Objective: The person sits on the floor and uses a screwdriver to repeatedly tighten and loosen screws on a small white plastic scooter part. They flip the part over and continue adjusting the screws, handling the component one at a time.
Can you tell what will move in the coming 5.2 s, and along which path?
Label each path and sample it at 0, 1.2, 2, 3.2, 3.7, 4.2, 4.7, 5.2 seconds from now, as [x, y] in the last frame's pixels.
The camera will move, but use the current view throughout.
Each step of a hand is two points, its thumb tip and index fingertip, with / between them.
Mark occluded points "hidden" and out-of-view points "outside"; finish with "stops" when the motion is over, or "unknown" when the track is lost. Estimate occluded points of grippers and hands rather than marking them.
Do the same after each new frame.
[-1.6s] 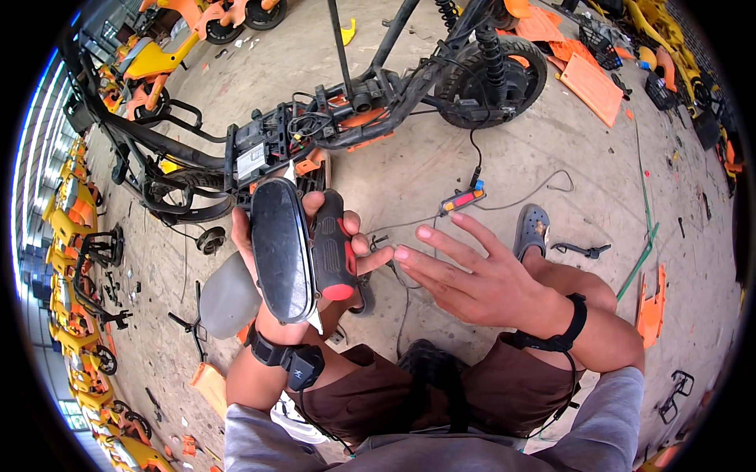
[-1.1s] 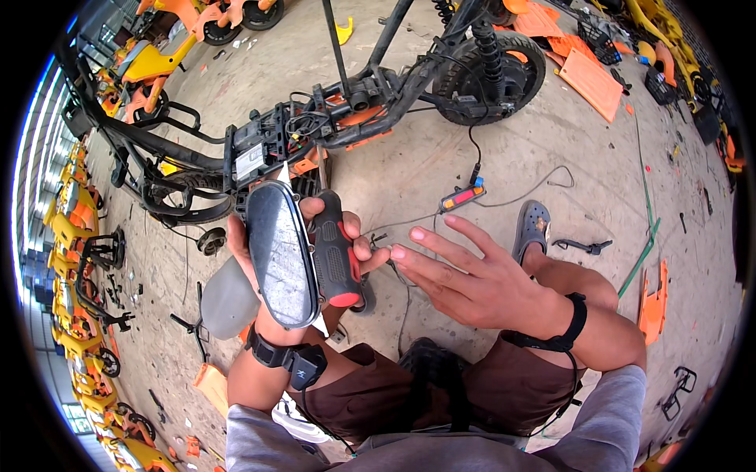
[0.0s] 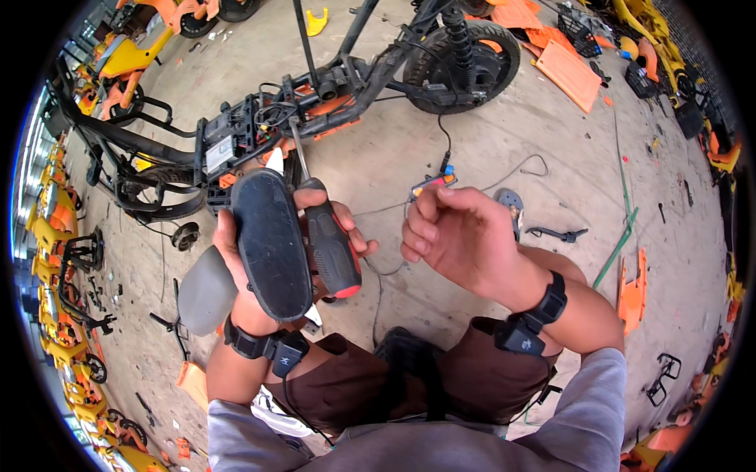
oval scooter display with black face and white back: [270, 245] [377, 210] [386, 221] [368, 233] [378, 227] [397, 210] [407, 204] [411, 202]
screwdriver with black and red handle: [323, 222] [396, 207] [383, 196] [379, 204] [378, 181] [418, 191] [374, 179] [377, 171]
left hand: [207, 211]/[318, 189] [367, 188]/[388, 190] [392, 217]/[398, 198] [389, 262]/[378, 189] [389, 259]/[375, 190] [397, 232]/[400, 213] [400, 223]/[407, 215] [399, 221]/[406, 214]
right hand: [442, 188]/[438, 220] [410, 220]/[393, 203] [418, 213]/[401, 208] [407, 209]/[393, 218] [419, 196]/[402, 204] [435, 190]/[415, 195] [441, 189]/[430, 193] [446, 191]/[431, 192]

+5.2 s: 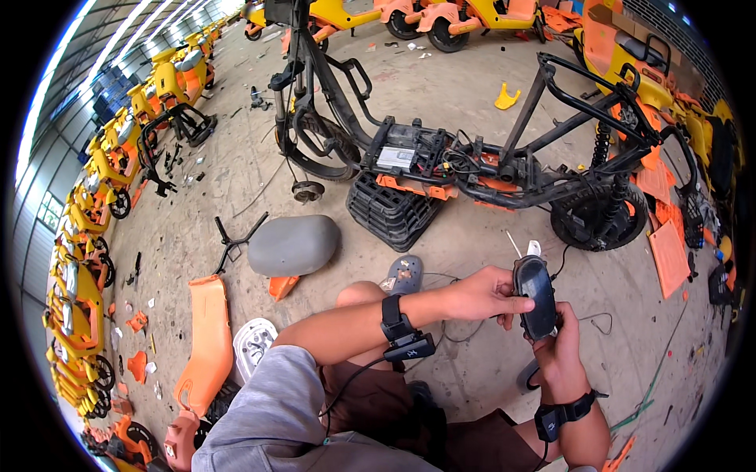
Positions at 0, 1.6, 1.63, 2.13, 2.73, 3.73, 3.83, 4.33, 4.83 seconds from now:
oval scooter display with black face and white back: [535, 297] [528, 275] [528, 274] [530, 278] [533, 279] [514, 264] [519, 263] [506, 257] [523, 259]
screwdriver with black and red handle: [521, 262] [561, 313] [561, 313] [560, 315] [565, 315] [556, 305] [559, 303] [534, 283] [565, 295]
left hand: [530, 305]/[531, 304] [521, 273]/[527, 278] [521, 274]/[527, 277] [522, 278]/[535, 277] [522, 279]/[530, 287] [518, 282]/[504, 283] [521, 283]/[505, 287] [501, 270]/[491, 279] [516, 275]/[503, 281]
right hand: [556, 304]/[545, 299] [565, 296]/[533, 302] [565, 296]/[532, 302] [566, 297]/[531, 310] [569, 305]/[532, 309] [525, 307]/[538, 286] [527, 307]/[541, 286] [518, 299]/[540, 271] [535, 292]/[533, 300]

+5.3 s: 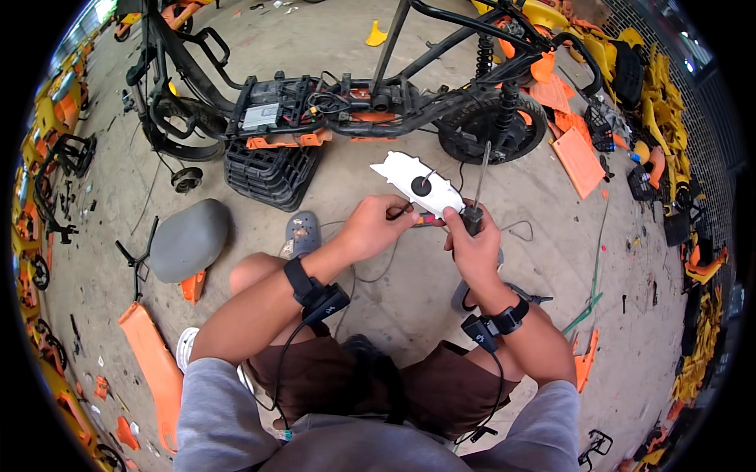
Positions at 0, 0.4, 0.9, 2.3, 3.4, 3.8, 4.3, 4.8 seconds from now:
oval scooter display with black face and white back: [419, 184] [415, 193] [412, 219] [447, 209] [454, 193] [407, 211] [423, 179] [416, 194]
screwdriver with black and red handle: [475, 209] [457, 218] [445, 218] [508, 219] [513, 225] [482, 225] [474, 219] [466, 210]
left hand: [414, 214]/[406, 210] [409, 227]/[404, 208] [402, 246]/[398, 229] [399, 209]/[384, 190] [411, 231]/[413, 217] [404, 227]/[417, 225] [423, 218]/[417, 221] [404, 220]/[400, 211]
right hand: [446, 211]/[450, 207] [440, 218]/[455, 206] [439, 230]/[443, 217] [491, 214]/[483, 223] [504, 213]/[484, 221] [469, 219]/[451, 231] [458, 202]/[446, 210] [449, 213]/[448, 210]

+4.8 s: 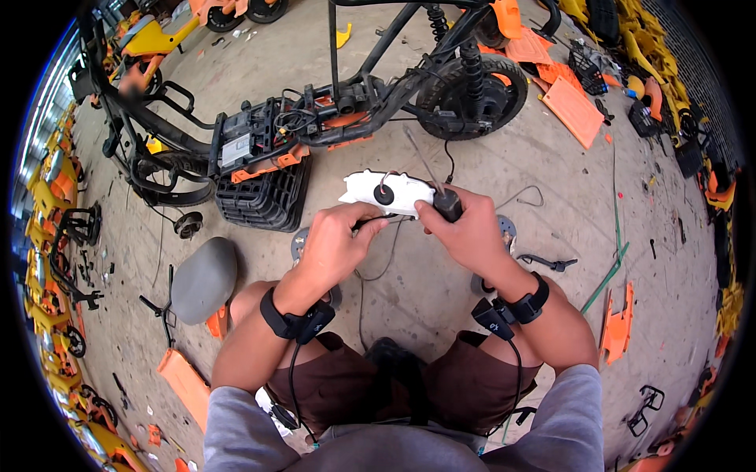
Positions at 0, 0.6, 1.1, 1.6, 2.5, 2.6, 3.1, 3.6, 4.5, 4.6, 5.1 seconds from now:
oval scooter display with black face and white back: [385, 192] [391, 181] [401, 179] [402, 179] [399, 182] [401, 186] [399, 173] [388, 184] [397, 194] [397, 193] [407, 171]
screwdriver with black and red handle: [442, 197] [477, 190] [482, 198] [481, 196] [476, 204] [478, 206] [465, 202] [457, 201] [468, 211] [467, 210] [461, 211]
left hand: [381, 222]/[375, 213] [376, 209]/[360, 222] [373, 210]/[369, 201] [360, 200]/[347, 194] [364, 198]/[352, 208] [367, 201]/[357, 214] [385, 214]/[380, 213] [384, 221]/[378, 218] [380, 209]/[381, 227] [383, 208]/[384, 228] [396, 205]/[406, 228]
right hand: [422, 205]/[424, 200] [446, 186]/[435, 195] [464, 186]/[456, 202] [453, 191]/[443, 201] [453, 195]/[440, 201] [456, 195]/[442, 202] [452, 191]/[440, 201] [424, 214]/[428, 196] [444, 209]/[430, 215] [444, 208]/[429, 215] [448, 194]/[435, 202]

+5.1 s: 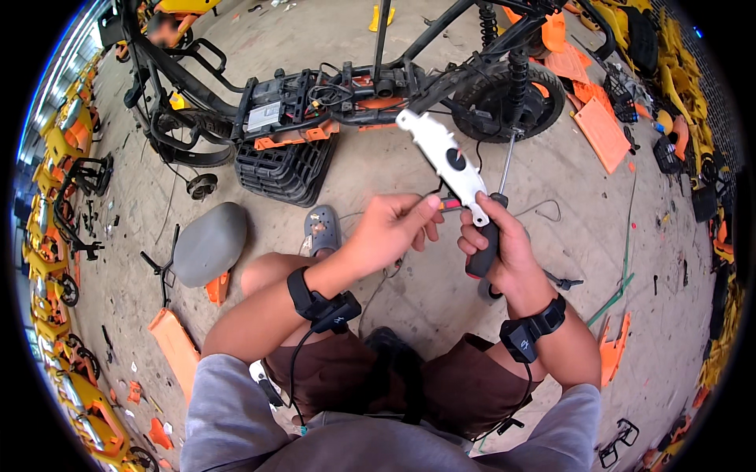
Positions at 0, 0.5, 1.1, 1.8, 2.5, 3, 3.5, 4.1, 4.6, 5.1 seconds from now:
oval scooter display with black face and white back: [446, 163] [428, 188] [445, 211] [410, 192] [418, 187] [430, 184] [421, 186] [381, 170] [368, 164] [371, 174]
screwdriver with black and red handle: [494, 212] [498, 208] [508, 206] [495, 232] [499, 209] [503, 208] [488, 215] [464, 217] [511, 192] [505, 167]
left hand: [431, 196]/[436, 221] [402, 181]/[409, 161] [411, 206]/[410, 197] [389, 171]/[404, 164] [404, 184]/[408, 151] [417, 214]/[408, 149] [415, 205]/[393, 147] [390, 182]/[362, 142] [366, 165]/[340, 149] [367, 171]/[349, 154]
right hand: [485, 194]/[469, 199] [487, 197]/[472, 211] [482, 215]/[480, 210] [461, 230]/[457, 201] [461, 217]/[461, 184] [485, 196]/[467, 181] [464, 209]/[455, 198] [462, 226]/[458, 195] [508, 180]/[499, 175] [509, 157]/[497, 157]

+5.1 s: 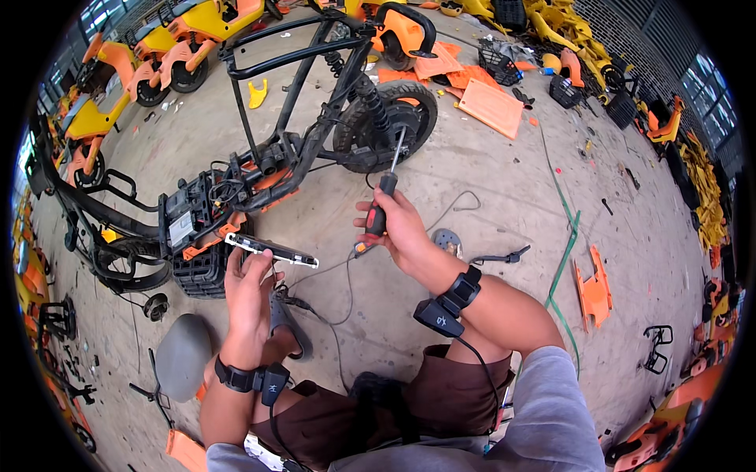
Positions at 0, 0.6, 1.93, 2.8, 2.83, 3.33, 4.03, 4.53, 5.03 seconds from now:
screwdriver with black and red handle: [383, 195] [408, 131] [413, 156] [382, 180] [386, 179] [404, 153] [381, 156] [369, 159] [364, 155]
black motor cable with blue connector: [370, 185] [370, 185] [370, 185] [370, 185] [370, 185] [442, 168] [382, 196] [367, 212] [367, 212]
left hand: [266, 251]/[251, 241] [267, 254]/[255, 241] [265, 250]/[253, 232] [260, 259]/[247, 245] [261, 258]/[250, 244] [261, 258]/[250, 244] [267, 268]/[253, 245] [272, 271]/[256, 248] [266, 274]/[252, 249]
right hand: [380, 185]/[374, 188] [388, 161]/[411, 132] [401, 177]/[409, 184] [381, 167]/[375, 177] [384, 165]/[378, 175] [406, 138]/[395, 144] [381, 145]/[378, 158] [374, 148]/[364, 163] [369, 143]/[358, 157]

